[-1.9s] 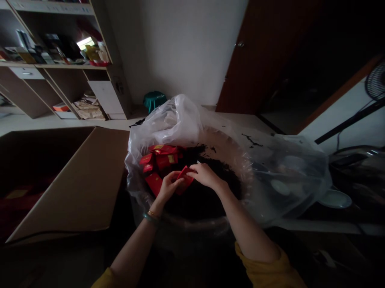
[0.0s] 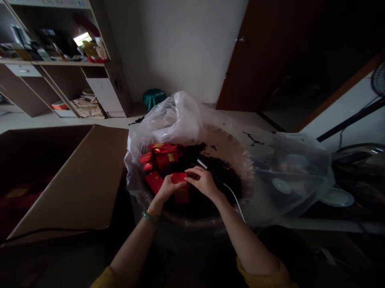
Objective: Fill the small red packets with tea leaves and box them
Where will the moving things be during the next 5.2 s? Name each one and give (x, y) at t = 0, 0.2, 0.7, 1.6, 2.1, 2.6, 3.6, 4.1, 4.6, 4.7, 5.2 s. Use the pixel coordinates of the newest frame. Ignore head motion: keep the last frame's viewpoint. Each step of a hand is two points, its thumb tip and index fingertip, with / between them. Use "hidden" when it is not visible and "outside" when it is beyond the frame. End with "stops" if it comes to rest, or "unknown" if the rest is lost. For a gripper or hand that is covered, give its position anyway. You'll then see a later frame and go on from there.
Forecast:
black handheld heat sealer with white cord: (207, 170) (207, 170) (207, 170) (208, 170) (208, 168) (191, 177) (193, 177) (193, 178) (192, 178) (192, 178) (202, 170)
left hand: (188, 182)/(186, 179) (190, 186)/(186, 184) (193, 192)/(188, 186) (189, 183)/(186, 179) (188, 181)/(185, 178) (188, 183)/(186, 181) (189, 183)/(186, 182) (183, 176)/(183, 173) stops
right hand: (186, 178)/(185, 173) (184, 187)/(187, 180) (184, 184)/(191, 189) (198, 171)/(202, 162) (203, 170)/(206, 162) (185, 181)/(183, 172) (188, 179)/(185, 173) (186, 180)/(183, 175) (186, 180)/(184, 174) (187, 180)/(184, 174) (196, 174)/(195, 166)

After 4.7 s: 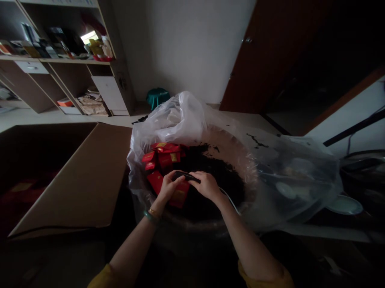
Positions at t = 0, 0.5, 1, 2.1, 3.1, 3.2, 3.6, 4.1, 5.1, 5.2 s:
red tea packet with gold label: (179, 193) (181, 189) (180, 188) (153, 144) stops
red tea packet with gold label: (156, 182) (156, 182) (156, 182) (166, 186) (194, 180) (193, 183) (193, 196) (191, 197) stops
black handheld heat sealer with white cord: (194, 179) (204, 172) (206, 175) stops
left hand: (186, 176)/(185, 174) (186, 176)/(183, 172) (180, 171)/(183, 173) (154, 171)/(152, 165) (186, 183)/(184, 178) (189, 189)/(190, 183) (193, 190)/(190, 197) (191, 191)/(187, 198) stops
right hand: (189, 180)/(186, 174) (198, 175)/(197, 167) (185, 176)/(185, 176) (167, 188)/(168, 187) (204, 180)/(205, 172) (203, 182)/(202, 174) (200, 186)/(201, 174) (198, 187)/(197, 175) (198, 189)/(196, 177) (197, 189)/(194, 178)

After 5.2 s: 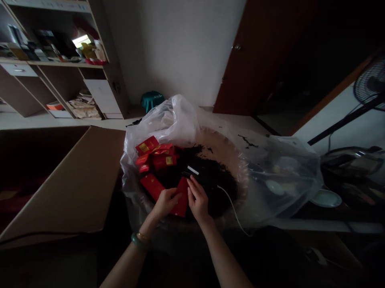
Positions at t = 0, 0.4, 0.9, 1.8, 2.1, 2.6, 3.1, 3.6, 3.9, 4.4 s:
red tea packet with gold label: (181, 198) (180, 198) (177, 188) (179, 184) (181, 185) (181, 187) (182, 187) (180, 187) (171, 180) (163, 176)
black handheld heat sealer with white cord: (199, 176) (199, 176) (199, 176) (199, 176) (199, 176) (199, 176) (199, 176) (199, 176) (199, 175) (205, 169)
left hand: (183, 193)/(180, 200) (180, 193)/(182, 195) (178, 183)/(180, 183) (173, 178)/(171, 171) (174, 178)/(173, 171) (171, 178)/(171, 171) (177, 190)/(182, 177) (176, 191)/(182, 178) (174, 182)/(173, 172) (169, 177)/(161, 168)
right hand: (190, 189)/(187, 178) (186, 186)/(187, 186) (182, 180)/(184, 186) (186, 181)/(187, 184) (182, 186)/(179, 184) (184, 184)/(179, 185) (185, 181)/(178, 184) (182, 180)/(172, 183) (195, 173)/(186, 180) (183, 204)/(177, 181)

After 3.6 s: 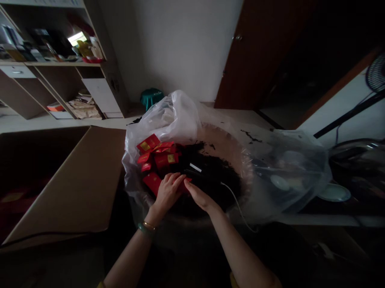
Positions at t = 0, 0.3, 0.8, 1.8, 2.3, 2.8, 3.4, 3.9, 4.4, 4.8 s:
red tea packet with gold label: (183, 185) (173, 178) (165, 175) (162, 176) (163, 176) (171, 172) (175, 173) (174, 175) stops
black handheld heat sealer with white cord: (202, 174) (202, 173) (208, 167) stops
left hand: (179, 189)/(185, 175) (176, 180)/(175, 170) (171, 175)/(163, 167) (169, 175)/(160, 168) (170, 175)/(160, 168) (176, 176)/(168, 166) (181, 177)/(175, 167) stops
right hand: (185, 178)/(175, 181) (197, 170)/(189, 178) (186, 202)/(179, 179) (181, 193)/(176, 181) (177, 197)/(171, 185) (188, 191)/(182, 183) (184, 171)/(179, 164) (187, 170)/(176, 159) (181, 171)/(175, 165) (178, 174)/(173, 162)

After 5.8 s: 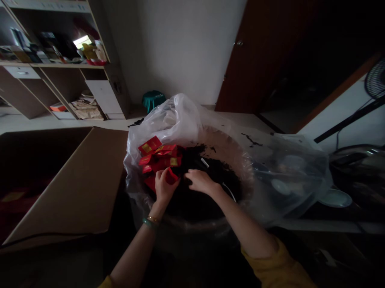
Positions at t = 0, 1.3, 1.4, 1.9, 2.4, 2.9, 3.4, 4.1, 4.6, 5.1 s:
red tea packet with gold label: (171, 178) (180, 177) (179, 178) (177, 177) (185, 174) (184, 179) (183, 179) (181, 180) (182, 184) (182, 185)
left hand: (177, 177)/(170, 168) (185, 181)/(181, 171) (185, 181)/(181, 171) (181, 182)/(179, 170) (188, 181)/(183, 170) (180, 173)/(181, 172) (190, 183)/(185, 178) stops
right hand: (191, 185)/(185, 181) (188, 176)/(179, 172) (187, 175)/(178, 170) (179, 178)/(175, 166) (184, 162)/(183, 153) (184, 169)/(187, 172) (183, 172)/(183, 175) (183, 176)/(178, 175) (179, 180)/(181, 182) (180, 179)/(181, 180)

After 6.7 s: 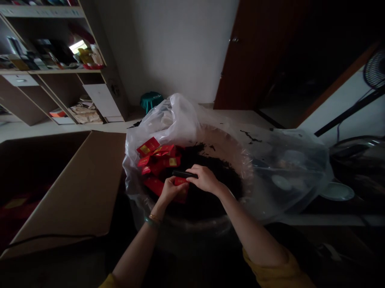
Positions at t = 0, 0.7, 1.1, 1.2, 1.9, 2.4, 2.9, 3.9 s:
red tea packet with gold label: (181, 189) (182, 191) (182, 193) (182, 193) (180, 194) (179, 189) (185, 181) (181, 156)
black handheld heat sealer with white cord: (193, 176) (195, 177) (195, 177) (195, 178) (194, 177) (206, 173) stops
left hand: (189, 183)/(185, 181) (189, 184)/(185, 182) (186, 180)/(184, 176) (184, 178)/(183, 175) (185, 179)/(181, 171) (180, 174)/(180, 176) (172, 175)/(174, 171) (168, 181)/(165, 172)
right hand: (187, 178)/(183, 173) (189, 181)/(185, 174) (189, 182)/(185, 176) (189, 182)/(185, 177) (187, 182)/(184, 176) (202, 176)/(203, 169) (190, 165)/(188, 167) (168, 194)/(167, 197)

